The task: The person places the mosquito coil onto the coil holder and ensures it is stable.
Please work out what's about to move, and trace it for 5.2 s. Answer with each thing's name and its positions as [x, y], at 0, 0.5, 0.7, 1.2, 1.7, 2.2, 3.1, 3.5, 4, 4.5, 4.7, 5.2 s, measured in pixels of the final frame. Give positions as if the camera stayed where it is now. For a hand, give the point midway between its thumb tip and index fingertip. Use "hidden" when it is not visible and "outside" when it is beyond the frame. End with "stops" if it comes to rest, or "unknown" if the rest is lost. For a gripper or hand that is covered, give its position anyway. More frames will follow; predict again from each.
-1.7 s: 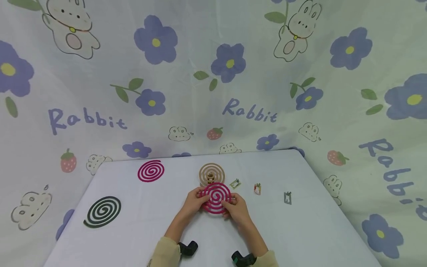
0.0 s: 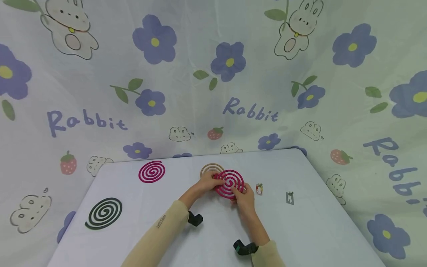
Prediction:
pink mosquito coil: [230, 184] [234, 181] [236, 181] [238, 180] [239, 181] stops
left hand: [220, 182] [224, 178] [226, 177] [229, 177] [229, 178] [229, 178] [231, 181] stops
right hand: [231, 187] [235, 184] [237, 184] [240, 183] stops

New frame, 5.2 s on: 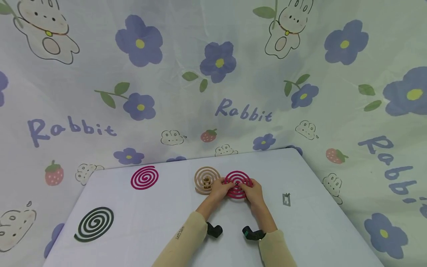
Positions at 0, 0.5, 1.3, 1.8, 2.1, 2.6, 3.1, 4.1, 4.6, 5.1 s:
left hand: [229, 184] [229, 185] [230, 185] [230, 186] [229, 185] [229, 185] [229, 187] [217, 196] [209, 203] [197, 208]
right hand: [238, 184] [238, 184] [238, 184] [238, 184] [238, 184] [239, 184] [241, 184] [242, 186] [243, 189] [245, 195]

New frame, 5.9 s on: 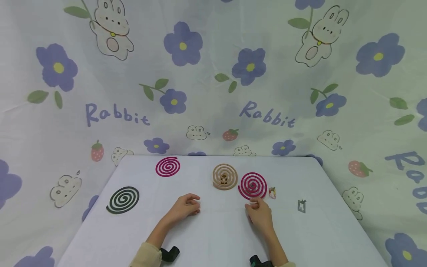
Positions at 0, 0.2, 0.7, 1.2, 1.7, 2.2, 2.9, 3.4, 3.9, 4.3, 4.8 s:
dark green mosquito coil: [123, 200] [123, 200] [123, 200] [123, 200] [123, 200] [123, 200] [123, 200] [124, 199] [130, 198] [141, 197] [154, 196]
left hand: [195, 204] [192, 205] [177, 206] [166, 209] [150, 211] [134, 209] [130, 213] [128, 212] [128, 212] [132, 212] [143, 212]
right hand: [245, 206] [237, 206] [215, 207] [197, 209] [180, 212] [172, 213] [171, 211] [170, 205] [169, 202] [170, 205] [176, 204]

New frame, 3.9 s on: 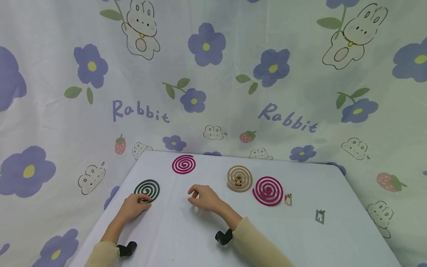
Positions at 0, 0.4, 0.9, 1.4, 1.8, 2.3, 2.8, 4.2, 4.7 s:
dark green mosquito coil: [147, 191] [157, 191] [170, 192] [180, 194] [180, 194] [180, 195] [181, 194] [188, 186] [194, 187]
left hand: [144, 205] [149, 206] [159, 206] [168, 208] [162, 205] [159, 202] [161, 200] [173, 188] [179, 185]
right hand: [184, 199] [185, 202] [190, 202] [194, 198] [189, 198] [186, 198] [186, 197] [192, 188] [198, 186]

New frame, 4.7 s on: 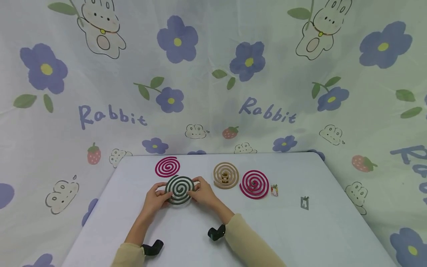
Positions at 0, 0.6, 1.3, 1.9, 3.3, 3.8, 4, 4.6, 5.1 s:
dark green mosquito coil: [179, 190] [189, 192] [201, 190] [209, 189] [233, 190] [243, 190] [246, 191] [257, 189] [261, 185]
left hand: [164, 190] [175, 189] [186, 190] [196, 190] [222, 190] [232, 190] [235, 190] [247, 188] [252, 184]
right hand: [184, 189] [191, 191] [203, 187] [212, 188] [233, 193] [243, 194] [247, 194] [258, 192] [264, 188]

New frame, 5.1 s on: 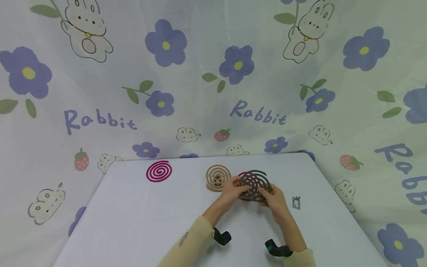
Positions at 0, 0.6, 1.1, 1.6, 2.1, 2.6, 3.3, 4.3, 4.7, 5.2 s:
dark green mosquito coil: [254, 186] [260, 181] [266, 174] [269, 174] [269, 178] [269, 181] [268, 182] [267, 185] [269, 187] [276, 187]
left hand: [245, 185] [251, 179] [257, 172] [260, 172] [260, 176] [260, 181] [260, 182] [258, 184] [260, 186] [267, 187]
right hand: [256, 189] [262, 184] [268, 177] [270, 177] [270, 182] [271, 182] [270, 184] [268, 188] [271, 192] [278, 191]

